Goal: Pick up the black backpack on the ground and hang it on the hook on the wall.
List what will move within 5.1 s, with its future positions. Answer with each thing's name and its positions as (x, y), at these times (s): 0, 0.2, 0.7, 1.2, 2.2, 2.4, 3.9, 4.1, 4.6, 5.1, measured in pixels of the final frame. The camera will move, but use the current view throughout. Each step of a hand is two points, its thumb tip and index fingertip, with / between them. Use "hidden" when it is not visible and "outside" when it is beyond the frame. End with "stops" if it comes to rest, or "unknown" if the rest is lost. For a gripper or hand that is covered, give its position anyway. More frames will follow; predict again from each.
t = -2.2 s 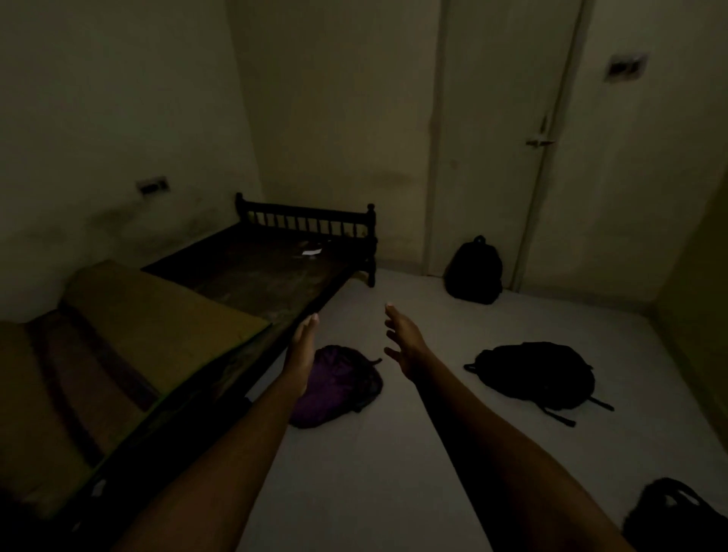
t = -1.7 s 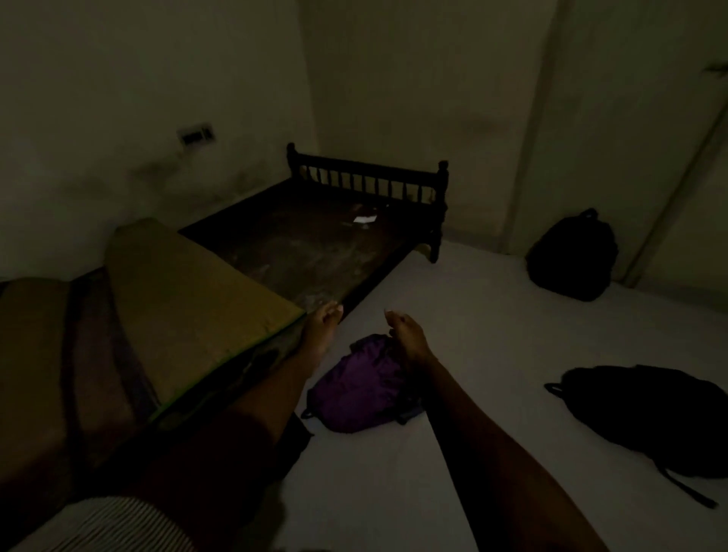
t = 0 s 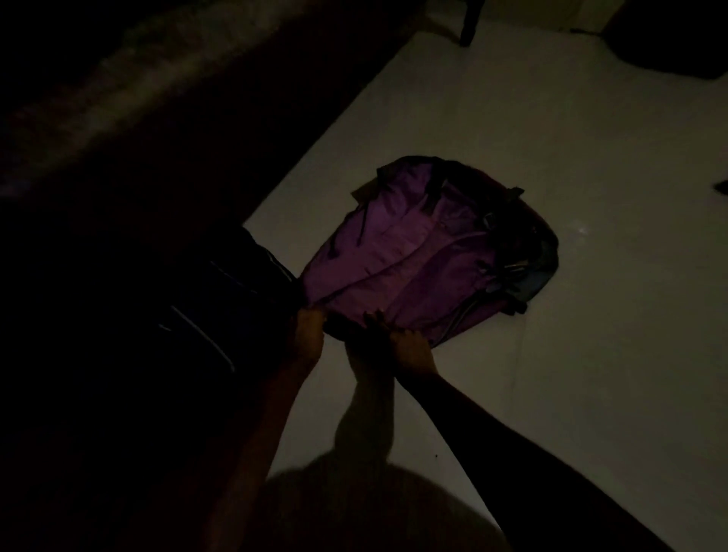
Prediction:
black backpack with Good Friends lettering: (216, 316) (200, 329) hidden hidden hidden hidden hidden hidden hidden hidden
purple backpack: (427, 250) (444, 261) hidden hidden hidden hidden hidden hidden outside outside
left hand: (319, 311)/(326, 321) (336, 291)/(344, 294) unknown

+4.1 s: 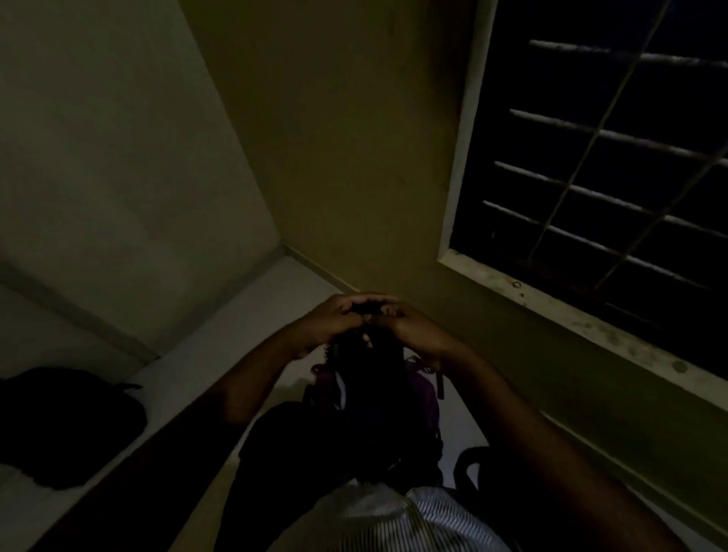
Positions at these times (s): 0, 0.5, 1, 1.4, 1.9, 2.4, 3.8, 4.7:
black backpack with Good Friends lettering: (362, 404) (221, 515) outside outside outside outside outside outside
purple backpack: (416, 410) (324, 421) stops
left hand: (368, 325)/(389, 300) (217, 404)/(230, 389) outside outside outside outside outside outside
right hand: (363, 317)/(349, 319) (215, 395)/(214, 409) outside outside outside outside outside outside

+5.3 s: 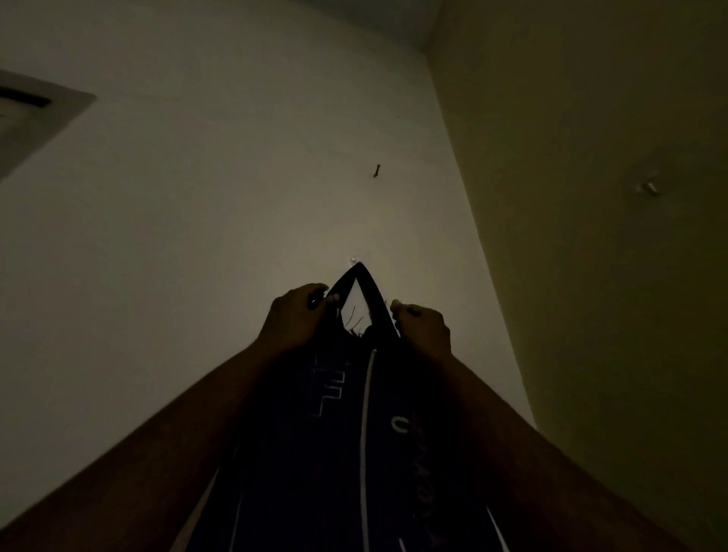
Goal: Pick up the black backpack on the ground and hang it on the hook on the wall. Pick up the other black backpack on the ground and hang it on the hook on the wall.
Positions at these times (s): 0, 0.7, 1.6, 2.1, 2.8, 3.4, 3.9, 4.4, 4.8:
black backpack with Good Friends lettering: (347, 455) outside outside stops
left hand: (333, 292)/(330, 284) (192, 440)/(228, 414) unknown
right hand: (397, 299)/(390, 314) (321, 469)/(336, 478) unknown

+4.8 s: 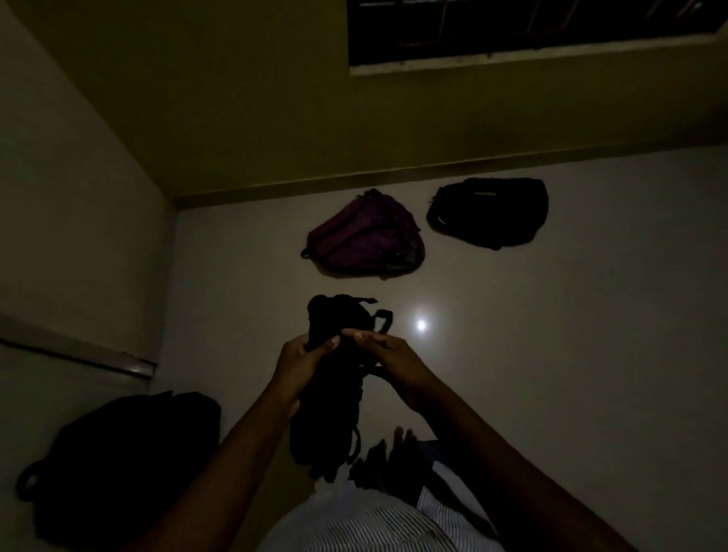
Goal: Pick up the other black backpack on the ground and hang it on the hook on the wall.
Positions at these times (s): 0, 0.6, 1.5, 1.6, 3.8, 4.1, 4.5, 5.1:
plain black backpack: (330, 387) (317, 299) (212, 131) (187, 108) outside outside outside outside
left hand: (340, 338)/(342, 332) (278, 240)/(287, 250) (149, 25)/(152, 26) outside unknown
right hand: (355, 337)/(344, 332) (297, 224)/(291, 225) (160, 11)/(159, 28) outside/(135, 1) unknown

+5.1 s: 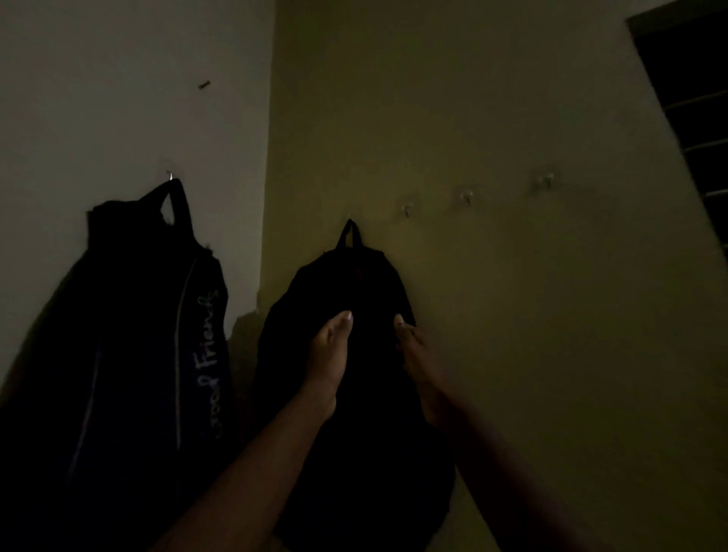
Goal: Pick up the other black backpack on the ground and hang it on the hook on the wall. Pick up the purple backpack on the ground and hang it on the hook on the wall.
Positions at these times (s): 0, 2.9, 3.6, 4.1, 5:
plain black backpack: (358, 398) hidden hidden hidden (380, 367)

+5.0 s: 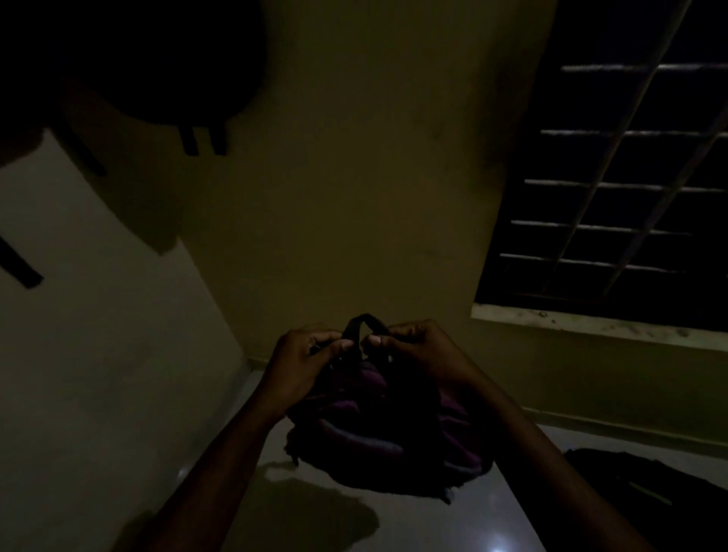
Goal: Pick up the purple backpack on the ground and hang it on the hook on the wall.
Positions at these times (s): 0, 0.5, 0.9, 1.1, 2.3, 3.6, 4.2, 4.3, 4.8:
purple backpack: (387, 427) (331, 258) (306, 63) outside outside outside stops
left hand: (346, 334)/(356, 339) (295, 141)/(299, 145) outside outside outside outside (456, 306)/(440, 283) (535, 368)/(509, 337) outside
right hand: (371, 338)/(366, 344) (334, 154)/(323, 164) outside outside outside outside (619, 320)/(548, 305) outside/(627, 374) outside

